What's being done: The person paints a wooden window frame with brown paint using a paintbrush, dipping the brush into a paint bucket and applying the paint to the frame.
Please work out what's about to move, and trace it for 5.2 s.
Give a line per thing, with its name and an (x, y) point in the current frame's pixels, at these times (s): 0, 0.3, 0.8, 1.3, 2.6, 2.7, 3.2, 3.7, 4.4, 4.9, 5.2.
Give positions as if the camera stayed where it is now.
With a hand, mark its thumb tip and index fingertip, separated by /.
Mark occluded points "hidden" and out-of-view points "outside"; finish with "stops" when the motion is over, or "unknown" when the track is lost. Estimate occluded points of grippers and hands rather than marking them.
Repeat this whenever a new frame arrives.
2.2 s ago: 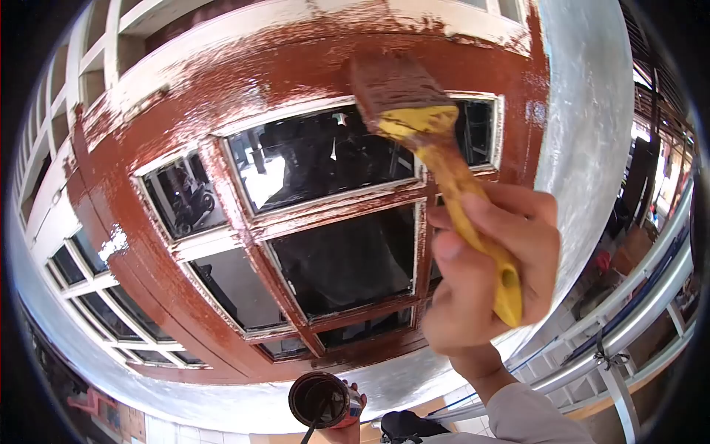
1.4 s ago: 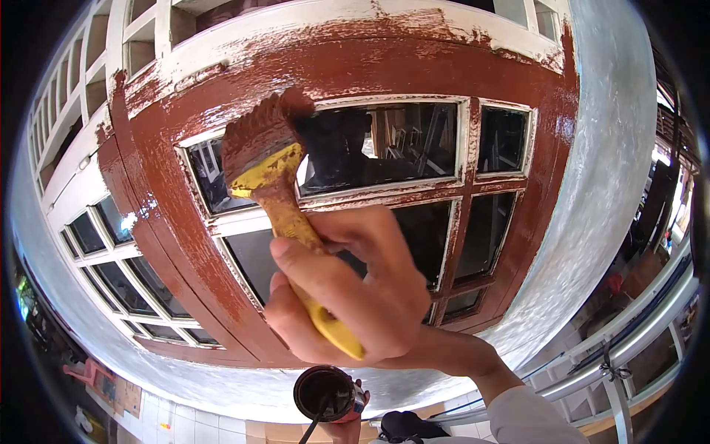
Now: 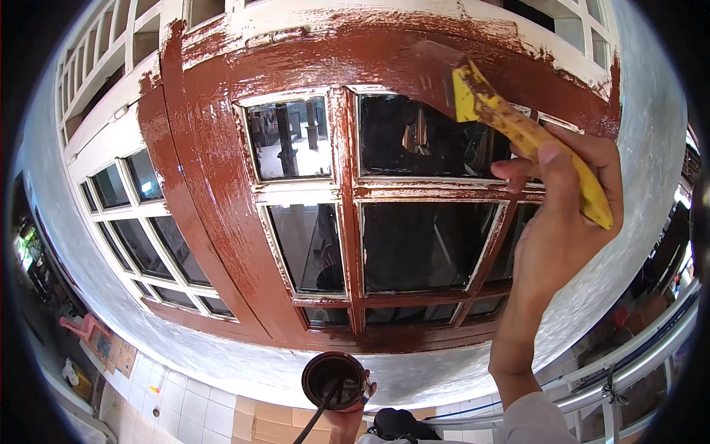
yellow-handled paintbrush: (499, 114) (463, 97) (491, 108) (458, 105) (527, 144) (538, 147) (499, 153) (492, 148) (511, 183) (527, 174) (400, 141)
right hand: (554, 139)/(545, 127) (529, 121)/(523, 108) (549, 146)/(550, 126) (515, 148)/(516, 125) (559, 193)/(571, 171) (568, 197)/(580, 175) (526, 208)/(543, 182) (516, 210)/(536, 185) (524, 240)/(542, 224) (534, 242)/(555, 214) (430, 204)/(421, 182)

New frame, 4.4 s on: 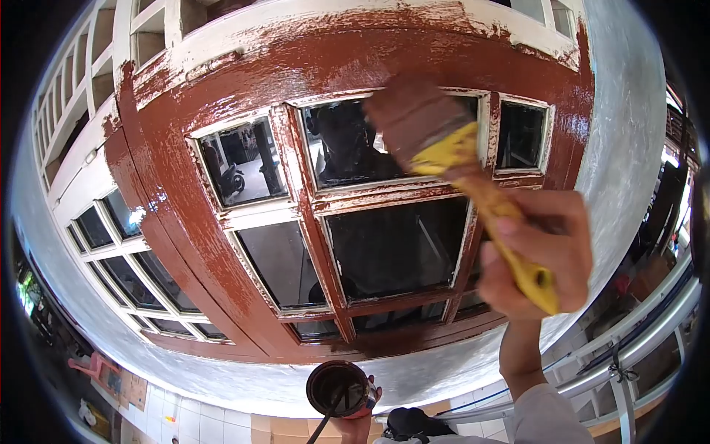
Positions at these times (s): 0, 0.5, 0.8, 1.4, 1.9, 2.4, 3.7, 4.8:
yellow-handled paintbrush: (466, 178) (480, 167) (329, 154) (303, 164) (305, 164) (252, 121) (264, 104) (256, 150)
left hand: (323, 396)/(346, 374) (319, 398)/(344, 376) (316, 400)/(341, 378) (312, 400)/(335, 378) (314, 399)/(336, 379) (313, 399)/(336, 378) (309, 404)/(330, 382) (310, 406)/(332, 383)
right hand: (490, 237)/(505, 220) (498, 241)/(518, 208) (376, 214)/(349, 197) (359, 221)/(321, 198) (365, 219)/(321, 201) (314, 112)/(302, 93) (326, 91)/(316, 83) (345, 202)/(294, 182)

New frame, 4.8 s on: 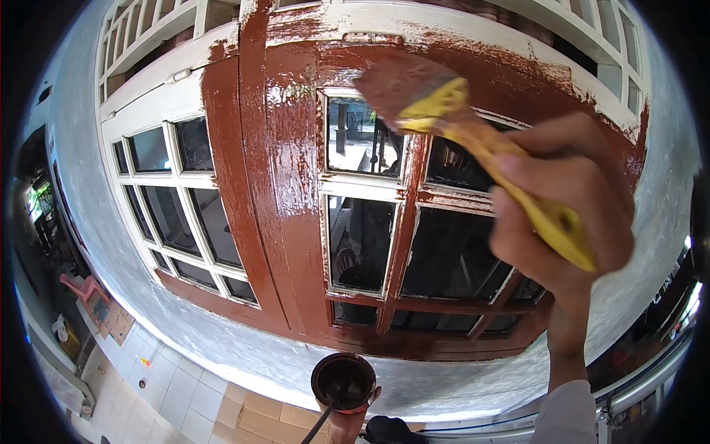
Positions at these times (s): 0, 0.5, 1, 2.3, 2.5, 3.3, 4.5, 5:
yellow-handled paintbrush: (466, 131) (480, 134) (489, 167) (445, 172) (445, 209) (410, 126) (375, 94) (340, 118)
can of brown paint with stirring stick: (344, 383) (343, 382) (344, 383) (339, 381) (337, 383) (341, 382) (335, 381) (324, 383)
left hand: (319, 388)/(346, 372) (318, 388)/(348, 370) (321, 387)/(349, 370) (314, 387)/(345, 369) (312, 389)/(340, 370) (317, 386)/(343, 370) (310, 386)/(335, 369) (301, 392)/(328, 373)
right hand: (510, 193)/(513, 167) (511, 207)/(514, 178) (506, 232)/(512, 209) (429, 238)/(448, 223) (450, 275)/(453, 251) (452, 154)/(447, 132) (416, 113)/(413, 102) (387, 160)/(367, 134)

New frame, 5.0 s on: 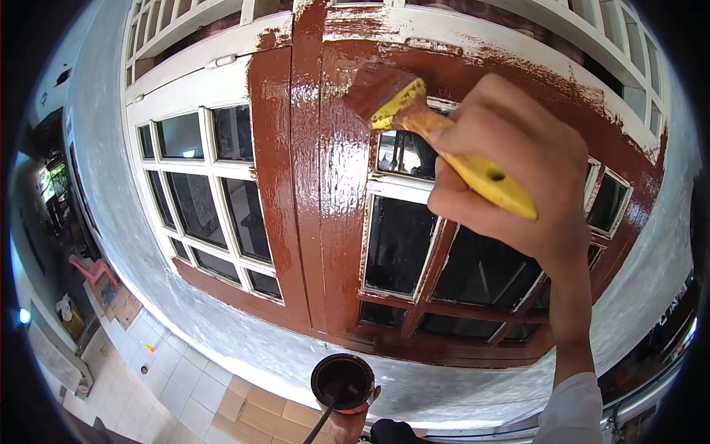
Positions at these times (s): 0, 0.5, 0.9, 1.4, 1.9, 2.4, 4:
yellow-handled paintbrush: (424, 122) (464, 131) (483, 148) (518, 149) (553, 142) (526, 224) (650, 226)
can of brown paint with stirring stick: (343, 383) (342, 383) (346, 383) (347, 382) (354, 382) (357, 381) (369, 382)
left hand: (318, 390)/(347, 373) (318, 389)/(347, 372) (322, 388)/(350, 372) (325, 389)/(351, 372) (332, 388)/(360, 370) (337, 386)/(365, 370) (351, 382)/(378, 370)
right hand: (459, 166)/(456, 141) (506, 188)/(504, 163) (525, 188)/(522, 167) (540, 206)/(546, 181) (552, 192)/(572, 169) (513, 282)/(535, 263) (651, 257)/(656, 255)

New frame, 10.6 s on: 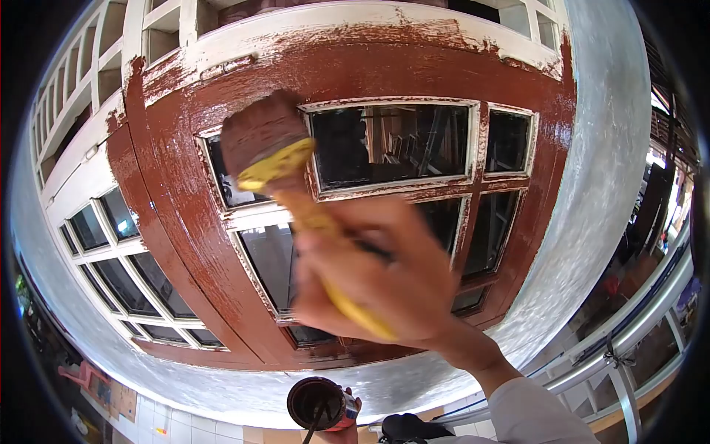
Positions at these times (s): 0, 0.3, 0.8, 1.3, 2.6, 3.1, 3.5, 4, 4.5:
yellow-handled paintbrush: (294, 198) (391, 154) (305, 201) (334, 244) (375, 361) (381, 364) (401, 369) (424, 383) (452, 389)
can of brown paint with stirring stick: (321, 405) (319, 405) (320, 405) (317, 406) (319, 413) (325, 412) (339, 410) (387, 408) (405, 417)
left hand: (303, 412)/(322, 390) (309, 412)/(324, 392) (305, 414)/(324, 391) (302, 416)/(319, 391) (309, 419)/(322, 395) (318, 416)/(328, 393) (331, 410)/(342, 391) (370, 403)/(388, 391) (388, 406)/(407, 396)
right hand: (312, 247)/(316, 237) (368, 207)/(389, 181) (295, 283)/(307, 263) (338, 311)/(340, 295) (388, 386)/(384, 379) (394, 390)/(393, 379) (438, 353)/(433, 356) (451, 352)/(448, 363) (481, 361)/(475, 372)

